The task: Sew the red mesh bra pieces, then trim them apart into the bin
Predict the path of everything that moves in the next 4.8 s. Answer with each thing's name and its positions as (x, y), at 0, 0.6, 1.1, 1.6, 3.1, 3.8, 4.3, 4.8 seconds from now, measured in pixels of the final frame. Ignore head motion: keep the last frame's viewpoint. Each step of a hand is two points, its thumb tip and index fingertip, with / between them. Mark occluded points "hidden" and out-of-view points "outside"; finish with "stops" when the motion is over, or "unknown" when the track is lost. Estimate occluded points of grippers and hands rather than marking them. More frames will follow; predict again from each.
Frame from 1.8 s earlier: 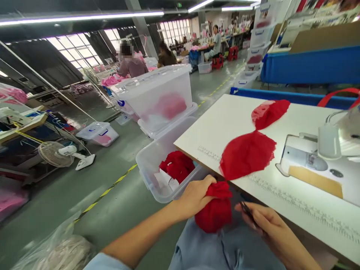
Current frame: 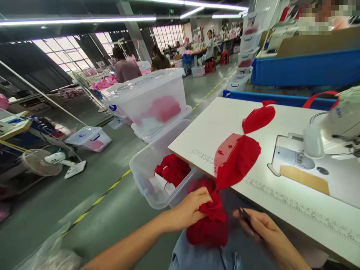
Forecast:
bundle of red mesh bra pieces: (207, 219) (200, 240) (239, 164) (218, 208) (225, 200) (198, 242) (210, 230) (237, 187)
chain of sewn red mesh pieces: (243, 150) (238, 154) (261, 117) (245, 140) (253, 138) (235, 158) (244, 151) (260, 125)
red-handled thread snips: (244, 216) (211, 210) (217, 215) hidden hidden (213, 220) (240, 232) (277, 247)
left hand: (205, 207)/(208, 209) (196, 232)/(199, 236) (256, 143)/(257, 137) (220, 185)/(220, 179) (227, 181)/(232, 182) (198, 236)/(192, 238) (224, 208)/(220, 209) (237, 163)/(231, 153)
right hand: (249, 217)/(232, 219) (211, 210)/(205, 215) (218, 221)/(214, 222) unknown

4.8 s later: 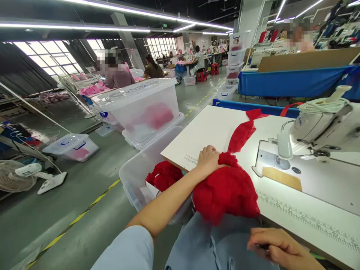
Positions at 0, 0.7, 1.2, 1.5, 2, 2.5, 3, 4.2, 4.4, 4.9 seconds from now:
bundle of red mesh bra pieces: (226, 192) (189, 250) (190, 255) (197, 253) (199, 268) (233, 193) (192, 249) (225, 187) (221, 195) (189, 254)
chain of sewn red mesh pieces: (243, 133) (231, 157) (231, 159) (234, 159) (239, 158) (247, 133) (233, 159) (247, 132) (241, 135) (227, 164)
red-handled thread snips: (262, 247) (207, 221) (207, 220) (220, 222) (217, 229) (240, 263) (207, 221) (254, 244) (266, 250) (211, 225)
left hand: (225, 169)/(220, 160) (172, 250)/(188, 241) (178, 247)/(192, 241) (202, 244)/(210, 241) (202, 248)/(213, 244) (231, 168)/(234, 166) (182, 239)/(184, 249) (230, 162)/(229, 148) (221, 175)/(217, 166) (176, 251)/(186, 244)
right hand: (265, 248)/(248, 248) (209, 222)/(201, 228) (208, 221)/(205, 235) (222, 223)/(213, 228) (220, 230)/(215, 243) (246, 264)/outside (211, 218)/(201, 223) unknown

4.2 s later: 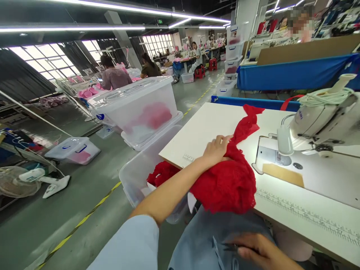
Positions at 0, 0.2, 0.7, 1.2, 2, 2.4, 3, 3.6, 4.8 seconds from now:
bundle of red mesh bra pieces: (225, 184) (221, 191) (191, 251) (189, 250) (202, 221) (220, 196) (196, 217) (191, 218) (187, 221)
chain of sewn red mesh pieces: (246, 126) (241, 130) (226, 160) (223, 161) (226, 147) (230, 141) (222, 162) (219, 167) (219, 167)
red-handled thread snips: (255, 243) (265, 247) (215, 227) (208, 236) (249, 233) (235, 222) (217, 207) (216, 206) (207, 209)
left hand: (230, 158)/(228, 144) (221, 171)/(216, 163) (177, 248)/(187, 241) (183, 248)/(187, 249) (207, 200)/(208, 190) (215, 183)/(218, 181) (198, 215)/(199, 221) (196, 221)/(191, 227) (194, 229)/(188, 236)

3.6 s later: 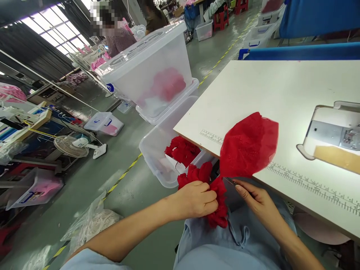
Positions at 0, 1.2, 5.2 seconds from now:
red-handled thread snips: (232, 182) (222, 185) outside
left hand: (213, 199)/(208, 204) (211, 207)/(205, 212) unknown
right hand: (235, 186)/(225, 180) (224, 188)/(224, 199) unknown

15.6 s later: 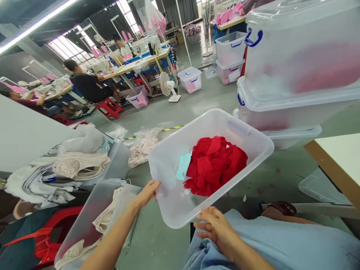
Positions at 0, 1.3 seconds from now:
open clear plastic bin: (208, 165) (259, 161)
light blue paper tag: (183, 167) (233, 156)
left hand: (168, 180)/(165, 181) (251, 142)/(248, 143)
right hand: (204, 200)/(206, 207) (287, 189)/(288, 199)

